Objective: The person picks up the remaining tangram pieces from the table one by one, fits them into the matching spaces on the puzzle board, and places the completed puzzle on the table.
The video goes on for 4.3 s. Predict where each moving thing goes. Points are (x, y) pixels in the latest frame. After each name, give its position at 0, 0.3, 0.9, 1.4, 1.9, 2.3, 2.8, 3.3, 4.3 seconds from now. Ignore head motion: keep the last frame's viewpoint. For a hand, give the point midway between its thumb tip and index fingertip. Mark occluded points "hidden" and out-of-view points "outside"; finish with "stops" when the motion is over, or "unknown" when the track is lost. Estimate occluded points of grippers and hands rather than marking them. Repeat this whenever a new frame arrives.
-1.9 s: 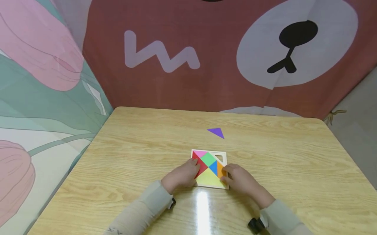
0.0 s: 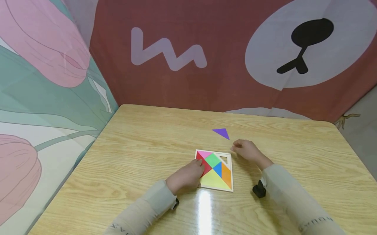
right hand: (234, 146) (231, 145) (229, 143) (225, 140) (225, 135) (225, 133) (226, 133) (227, 134) (229, 135)

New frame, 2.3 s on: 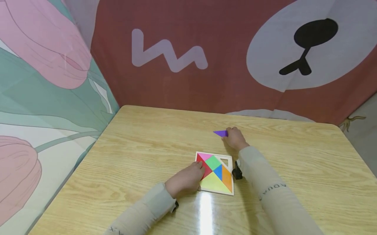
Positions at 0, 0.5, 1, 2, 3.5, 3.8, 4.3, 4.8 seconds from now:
purple triangle tangram piece: (223, 134) (223, 135) (223, 135) (229, 139) (228, 153) (228, 154) (229, 157) (228, 159)
right hand: (226, 135) (227, 135) (228, 135) (230, 137) (228, 150) (228, 152) (229, 155) (228, 158)

